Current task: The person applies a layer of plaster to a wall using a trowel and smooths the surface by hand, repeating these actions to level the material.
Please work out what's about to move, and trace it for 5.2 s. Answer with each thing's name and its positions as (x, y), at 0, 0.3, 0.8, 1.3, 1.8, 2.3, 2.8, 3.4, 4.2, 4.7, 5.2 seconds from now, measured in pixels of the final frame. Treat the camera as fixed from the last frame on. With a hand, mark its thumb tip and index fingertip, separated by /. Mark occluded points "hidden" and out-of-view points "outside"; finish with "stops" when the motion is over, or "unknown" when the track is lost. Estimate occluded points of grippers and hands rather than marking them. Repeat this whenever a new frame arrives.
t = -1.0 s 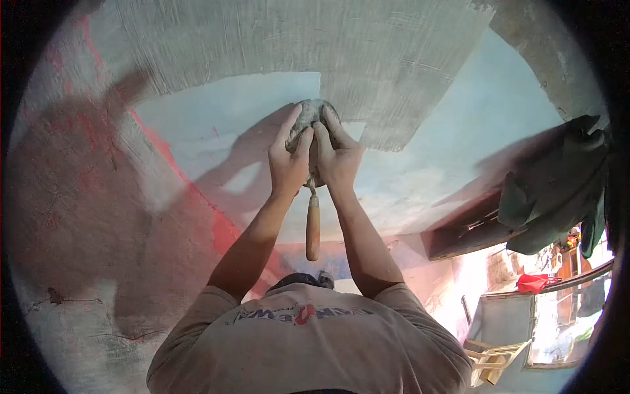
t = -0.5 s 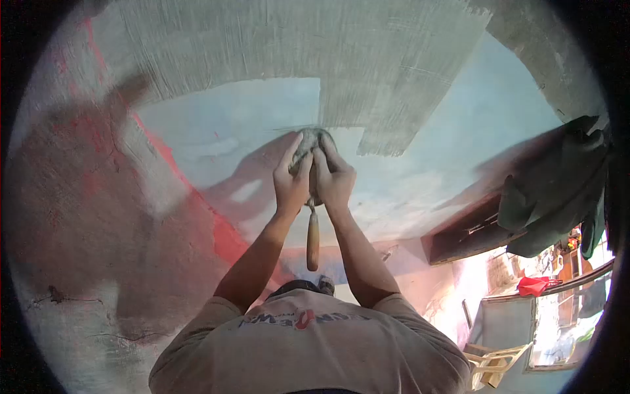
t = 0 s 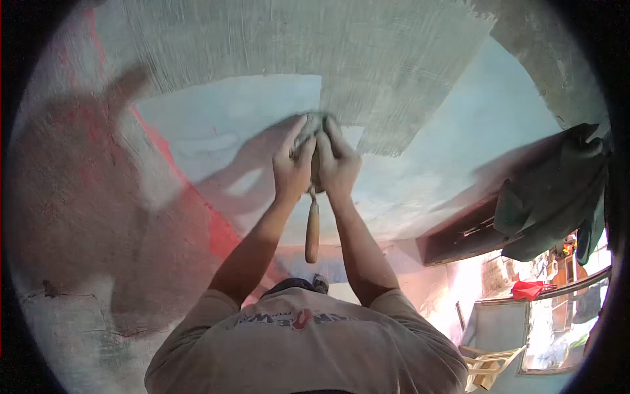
metal trowel with wooden handle: (314, 174) (313, 183) (314, 157) (312, 150) (309, 158) (312, 166) (312, 160) (273, 183) (258, 207) (308, 185) (308, 183)
left hand: (311, 140)/(304, 121) (309, 147)/(302, 127) (310, 122)/(301, 100) (311, 114)/(302, 91) (306, 121)/(298, 100) (311, 124)/(302, 100) (311, 126)/(305, 103) (258, 159)/(249, 138) (245, 181)/(236, 163) (307, 156)/(296, 134) (301, 160)/(301, 152)
right hand: (322, 136)/(330, 122) (320, 144)/(328, 129) (323, 118)/(331, 103) (323, 110)/(332, 95) (318, 117)/(329, 102) (322, 121)/(332, 106) (323, 122)/(333, 107) (303, 54)/(313, 19) (270, 148)/(261, 117) (310, 177)/(333, 150) (311, 166)/(324, 146)

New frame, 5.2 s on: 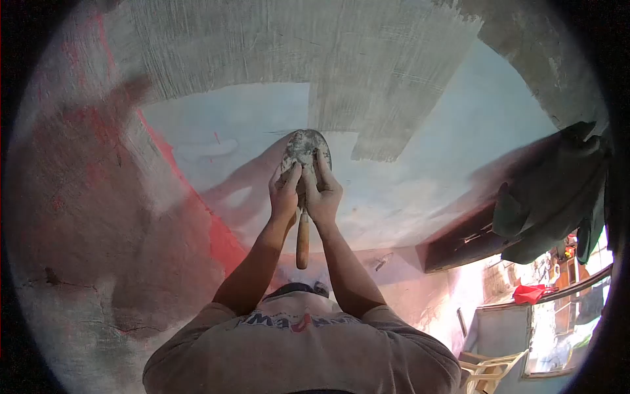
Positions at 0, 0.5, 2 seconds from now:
metal trowel with wooden handle: (304, 187) (303, 188) (301, 170)
left hand: (297, 165)/(298, 158) (295, 165)/(295, 157) (295, 149)/(296, 145)
right hand: (308, 170)/(320, 151) (305, 169)/(316, 153) (305, 152)/(317, 136)

